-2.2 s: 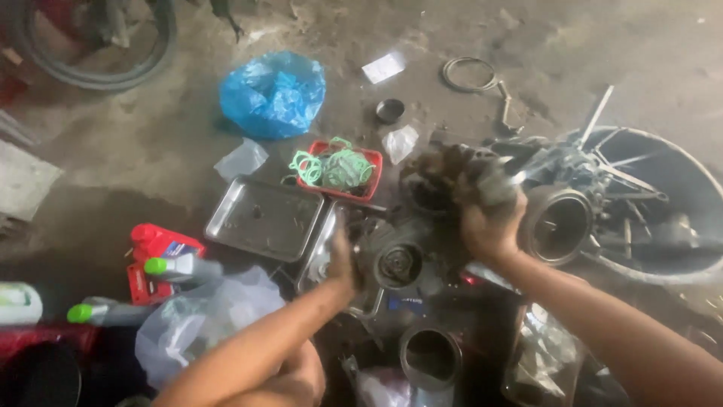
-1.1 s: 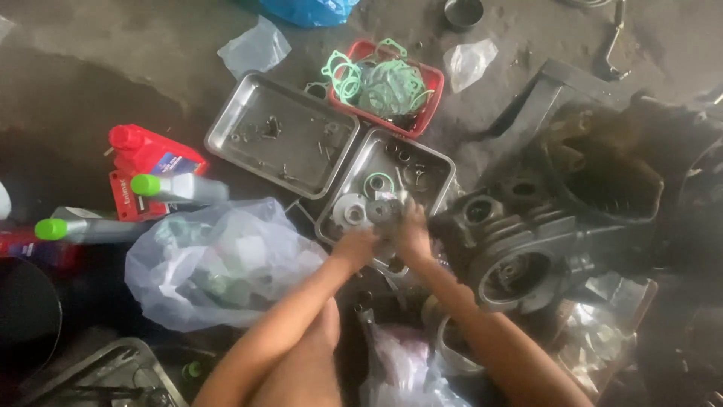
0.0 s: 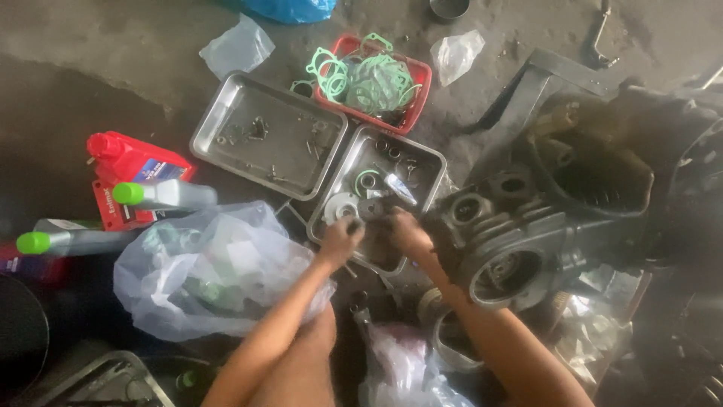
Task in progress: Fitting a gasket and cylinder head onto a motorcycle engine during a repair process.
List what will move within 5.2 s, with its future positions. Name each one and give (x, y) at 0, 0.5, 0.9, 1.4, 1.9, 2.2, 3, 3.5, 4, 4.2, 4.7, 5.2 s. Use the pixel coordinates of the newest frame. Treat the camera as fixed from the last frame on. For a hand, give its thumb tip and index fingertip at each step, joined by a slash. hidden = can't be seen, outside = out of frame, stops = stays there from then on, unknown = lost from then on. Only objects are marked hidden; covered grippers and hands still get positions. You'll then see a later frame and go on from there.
handful of small metal nuts and washers: hidden hidden hidden hidden (384, 248) (386, 255) (404, 397) outside outside outside hidden hidden
left hand: (368, 231)/(360, 224) (368, 239)/(367, 236) (370, 230)/(367, 227) (372, 242)/(373, 241) (373, 228)/(358, 223) (391, 252)/(373, 229) (334, 342)/(352, 329) outside outside outside (476, 346)/(469, 315) (481, 324)/(471, 309)
right hand: (391, 228)/(389, 224) (376, 228)/(391, 211) (371, 232)/(391, 218) (393, 256)/(391, 245) (379, 260)/(380, 259) (382, 250)/(373, 240) (488, 359)/(357, 319) outside outside outside/(355, 390) (459, 344)/(373, 332) (452, 341)/(388, 325)

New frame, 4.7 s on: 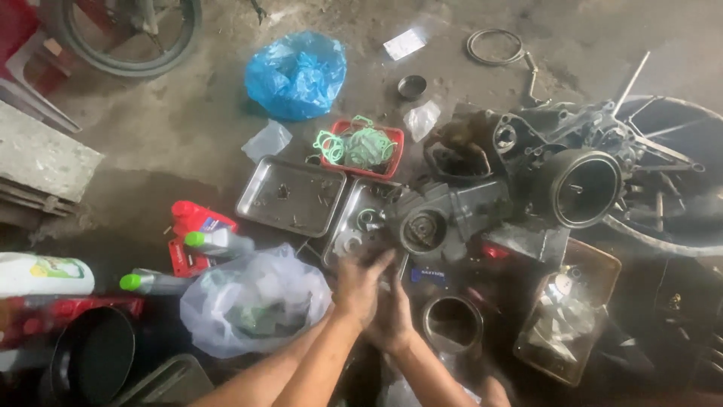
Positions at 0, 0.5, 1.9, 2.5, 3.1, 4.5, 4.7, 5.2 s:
left hand: (395, 250)/(395, 240) (400, 240)/(397, 238) (400, 256)/(393, 245) (385, 290)/(386, 267) (405, 247)/(398, 242) (394, 261)/(383, 249) (387, 257)/(384, 245) (386, 256)/(383, 254)
right hand: (398, 266)/(345, 268) (397, 269)/(356, 265) (410, 245)/(364, 254) (425, 235)/(367, 242) (422, 248)/(387, 253) (410, 254)/(382, 252) (408, 257)/(383, 254) (419, 253)/(384, 256)

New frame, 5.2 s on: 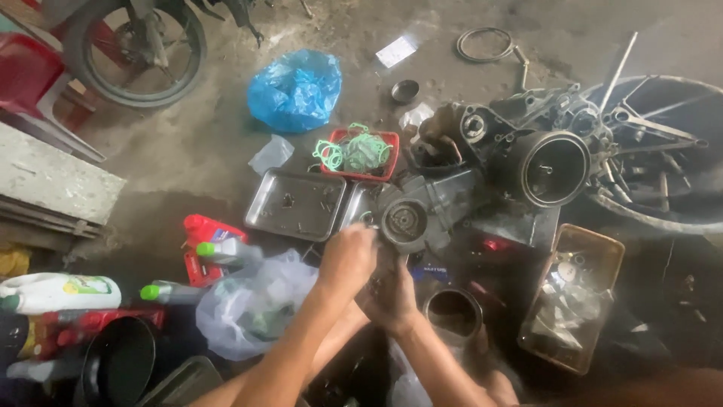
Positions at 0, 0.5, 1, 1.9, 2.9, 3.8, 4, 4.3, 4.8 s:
handful of small metal nuts and washers: (377, 285) (376, 282) (370, 273) (369, 276) (377, 274) stops
left hand: (373, 249)/(370, 246) (363, 292)/(362, 281) (351, 236)/(348, 232) (361, 214)/(363, 205) (367, 213)/(364, 204) (366, 209)/(359, 200) (362, 205)/(351, 193) (363, 208)/(358, 202) (386, 283)/(385, 280)
right hand: (400, 242)/(368, 247) (401, 244)/(349, 238) (395, 236)/(358, 234) (388, 242)/(355, 240) (392, 246)/(364, 234) (392, 245)/(370, 235) (391, 243)/(362, 234) (392, 245)/(368, 237) (390, 250)/(367, 242)

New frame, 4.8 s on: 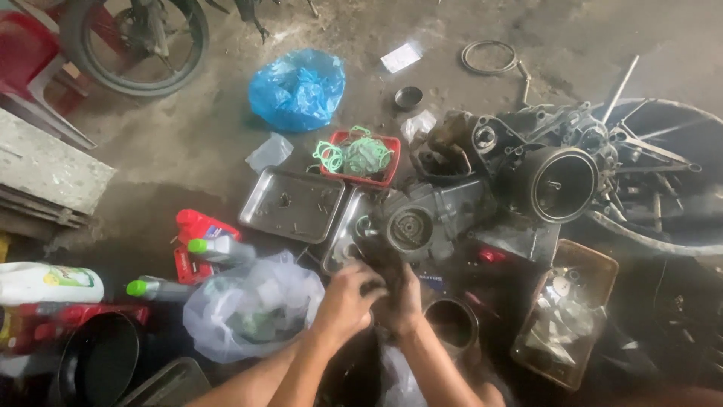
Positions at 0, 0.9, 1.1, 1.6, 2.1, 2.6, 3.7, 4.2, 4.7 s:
left hand: (386, 291)/(384, 287) (369, 236)/(363, 233) (372, 232)/(367, 229) (384, 232)/(381, 229) (378, 253)/(372, 244) (377, 238)/(373, 242) (380, 229)/(375, 223) (387, 279)/(386, 274) (372, 250)/(368, 244)
right hand: (391, 256)/(368, 247) (393, 256)/(371, 259) (406, 253)/(389, 255) (402, 248)/(387, 240) (382, 256)/(382, 248) (363, 270)/(365, 260) (404, 245)/(376, 244) (404, 254)/(371, 256) (400, 241)/(378, 233)

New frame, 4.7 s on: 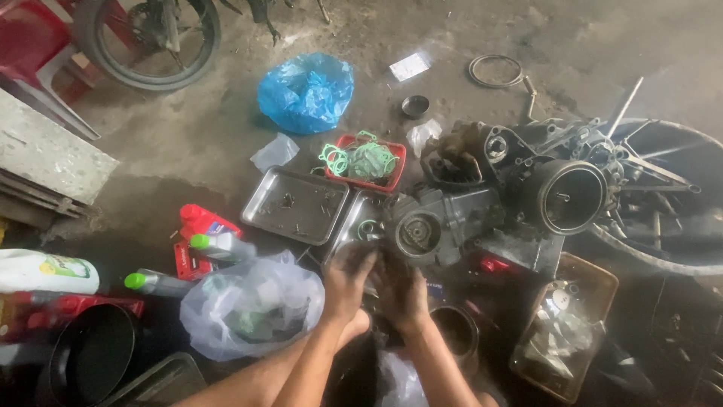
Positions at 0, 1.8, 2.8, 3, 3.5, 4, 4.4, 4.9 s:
left hand: (380, 251)/(375, 246) (376, 255)/(380, 238) (380, 246)/(386, 246) (384, 249)/(382, 233) (382, 245)/(362, 227) (384, 244)/(362, 230) (382, 238)/(377, 234) (382, 242)/(375, 233)
right hand: (406, 244)/(384, 235) (380, 280)/(383, 248) (385, 282)/(383, 252) (380, 284)/(383, 255) (377, 295)/(387, 266) (376, 296)/(386, 273) (380, 276)/(385, 261) (395, 252)/(388, 247)

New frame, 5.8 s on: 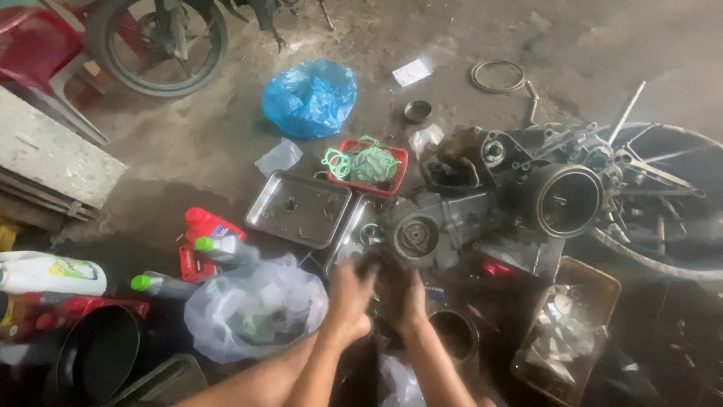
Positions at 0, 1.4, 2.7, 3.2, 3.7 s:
left hand: (378, 261)/(377, 264) (391, 222)/(383, 225) (384, 227)/(380, 221) (388, 218)/(369, 221) (340, 238)/(335, 231)
right hand: (379, 276)/(376, 253) (416, 250)/(402, 247) (357, 310)/(356, 303) (336, 310)/(337, 304) (322, 288)/(323, 289)

